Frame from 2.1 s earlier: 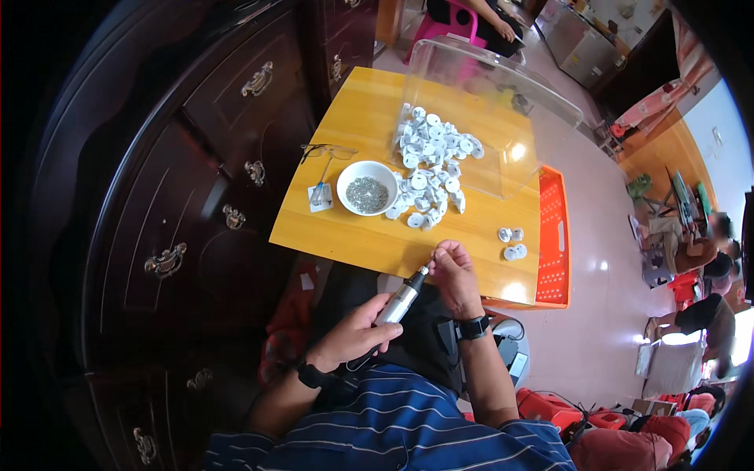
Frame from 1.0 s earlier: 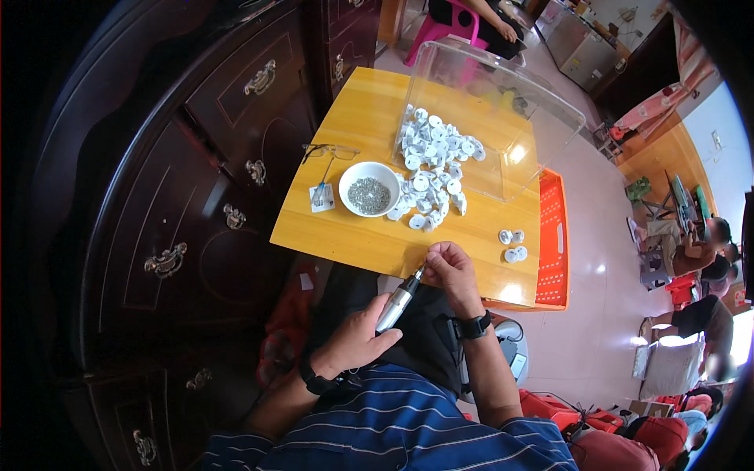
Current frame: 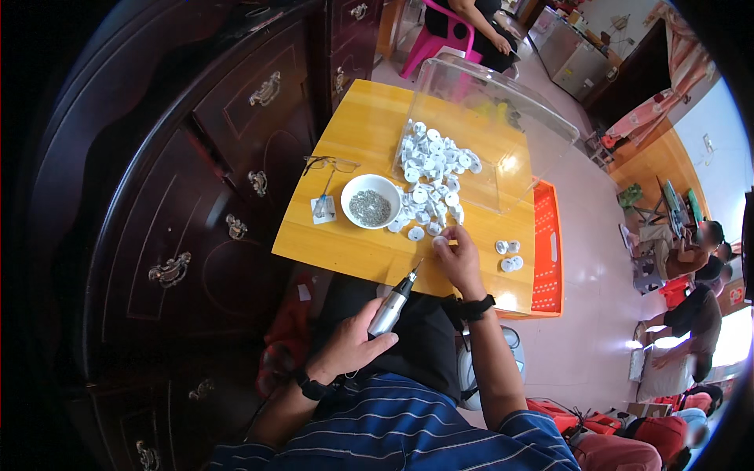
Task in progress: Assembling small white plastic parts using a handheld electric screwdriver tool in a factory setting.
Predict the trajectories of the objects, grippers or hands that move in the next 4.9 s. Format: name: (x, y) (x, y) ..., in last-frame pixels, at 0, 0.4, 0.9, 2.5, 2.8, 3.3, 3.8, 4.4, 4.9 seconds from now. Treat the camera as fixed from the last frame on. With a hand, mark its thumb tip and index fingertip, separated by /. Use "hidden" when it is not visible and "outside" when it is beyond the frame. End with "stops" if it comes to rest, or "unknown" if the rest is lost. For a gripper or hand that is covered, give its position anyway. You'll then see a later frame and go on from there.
silver electric screwdriver: (390, 311) (402, 310) (402, 307) (404, 306) (405, 305) (404, 310) (402, 306) (375, 318) (364, 321)
round white plastic part: (439, 243) (448, 255) (443, 259) (440, 264) (441, 263) (470, 270) (509, 261) stops
left hand: (393, 338)/(389, 300) (406, 337)/(400, 300) (409, 335)/(402, 300) (409, 330)/(407, 303) (408, 328)/(409, 302) (409, 336)/(409, 307) (400, 333)/(404, 306) (380, 344)/(380, 313) (369, 347)/(366, 315)
right hand: (436, 240)/(441, 236) (445, 257)/(448, 249) (440, 257)/(438, 249) (434, 263)/(432, 260) (433, 264)/(432, 259) (464, 270)/(463, 261) (499, 267)/(504, 254) (417, 208)/(414, 198) (362, 206)/(365, 206)

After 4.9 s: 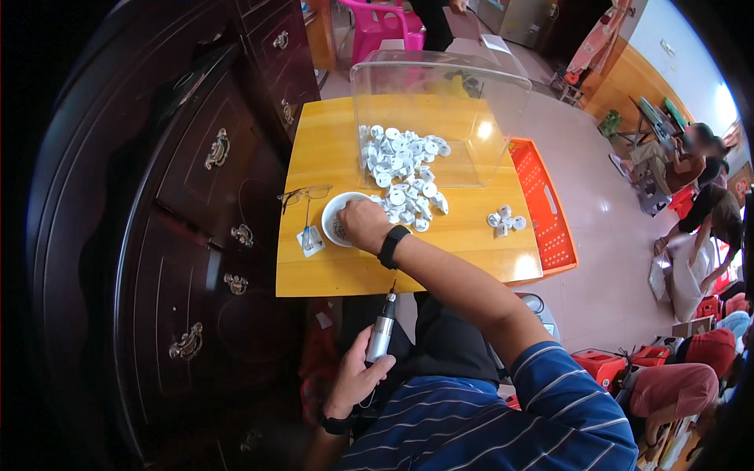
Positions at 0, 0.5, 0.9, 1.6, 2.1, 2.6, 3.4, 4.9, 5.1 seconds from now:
silver electric screwdriver: (381, 334) (377, 333) (377, 329) (378, 321) (383, 317) (368, 296) (374, 293) (413, 318) (412, 318)
left hand: (393, 358)/(382, 328) (389, 356)/(379, 326) (388, 354)/(378, 323) (390, 347)/(381, 318) (394, 342)/(385, 312) (393, 322)/(368, 287) (398, 317)/(372, 284) (425, 347)/(414, 307) (422, 346)/(417, 309)
right hand: (347, 225)/(350, 223) (350, 222)/(349, 218) (346, 219)/(347, 215) (361, 212)/(361, 217) (418, 221)/(415, 226) (394, 275)/(393, 283) (399, 308)/(393, 311) (438, 252)/(436, 250) (438, 252)/(436, 251)

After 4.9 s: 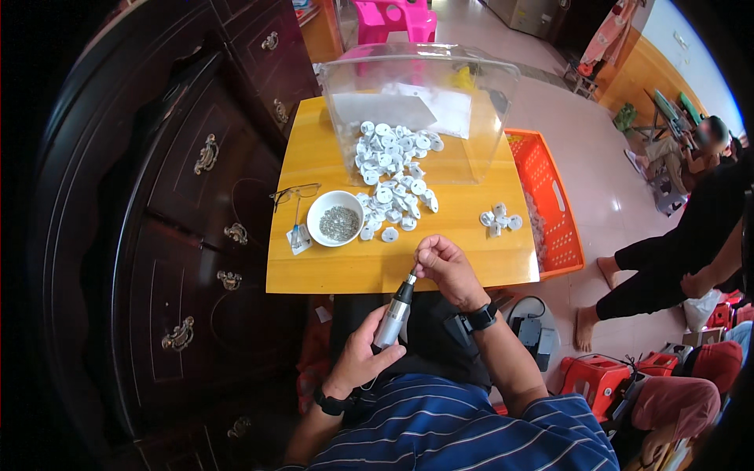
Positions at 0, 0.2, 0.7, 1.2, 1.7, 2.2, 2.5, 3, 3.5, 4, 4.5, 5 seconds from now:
silver electric screwdriver: (394, 319) (392, 319) (390, 313) (389, 311) (403, 302) (405, 301) (404, 302) (403, 302) (403, 299) (405, 301) (398, 312) (376, 317)
round white plastic part: (430, 199) (430, 199) (430, 199) (440, 208) (431, 242) (429, 245) (428, 245) (429, 247) (427, 248) (434, 246) (504, 240) (488, 240)
left hand: (403, 349)/(396, 308) (399, 349)/(399, 310) (400, 343)/(392, 303) (400, 339)/(390, 300) (413, 329)/(406, 298) (416, 324)/(407, 296) (415, 324)/(407, 296) (414, 324)/(407, 296) (410, 320)/(408, 297) (412, 326)/(412, 303) (407, 337)/(404, 309) (386, 345)/(380, 312)
right hand: (422, 252)/(420, 249) (422, 252)/(421, 251) (433, 217)/(430, 206) (437, 209)/(435, 204) (430, 245)/(428, 235) (428, 246)/(426, 239) (427, 246)/(426, 237) (427, 249)/(426, 240) (425, 251)/(424, 244) (433, 248)/(432, 241) (507, 238)/(511, 224) (370, 214)/(369, 209)

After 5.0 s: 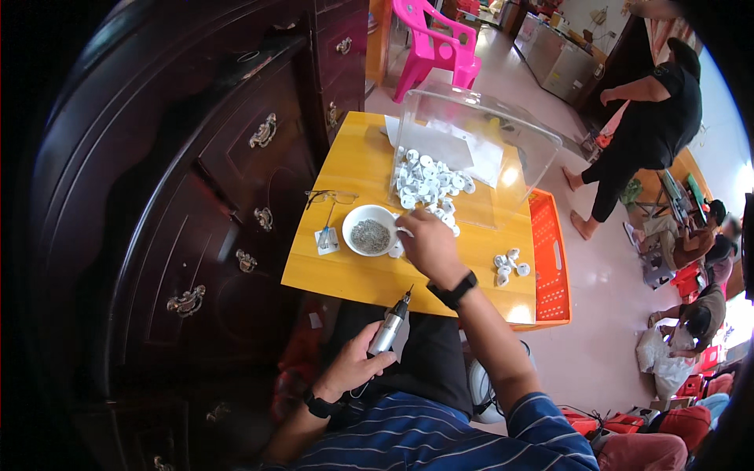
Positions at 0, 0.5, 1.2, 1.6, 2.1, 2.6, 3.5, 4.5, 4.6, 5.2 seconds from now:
round white plastic part: (415, 257) (415, 257) (415, 257) (415, 257) (415, 257) (415, 257) (420, 273) stops
left hand: (394, 357)/(391, 326) (383, 359)/(379, 328) (401, 358)/(397, 325) (400, 359)/(397, 324) (398, 359)/(392, 324) (391, 352)/(386, 319) (399, 344)/(393, 316) stops
right hand: (403, 235)/(404, 230) (374, 233)/(376, 232) (430, 276)/(427, 276) (426, 280)/(422, 277) (422, 281)/(418, 274) (422, 262)/(424, 247) (417, 274)/(416, 268) (417, 280)/(416, 272) stops

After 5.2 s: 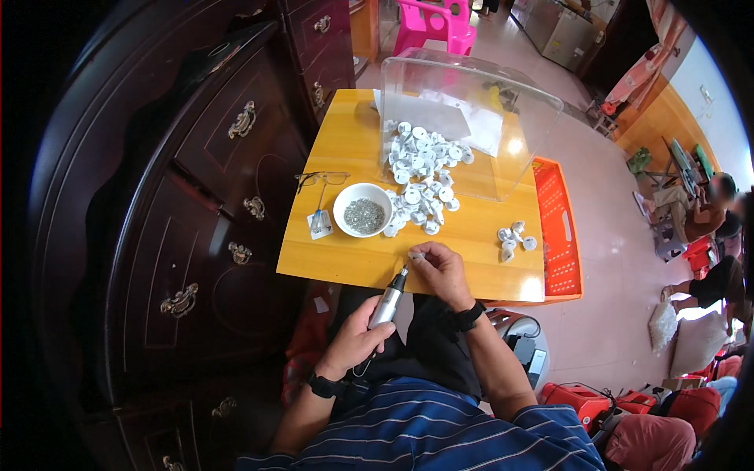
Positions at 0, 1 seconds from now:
silver electric screwdriver: (385, 305) (402, 314)
round white plastic part: (417, 256) (452, 254)
left hand: (393, 326)/(393, 302) (401, 340)/(406, 313)
right hand: (414, 259)/(413, 252) (448, 256)/(447, 247)

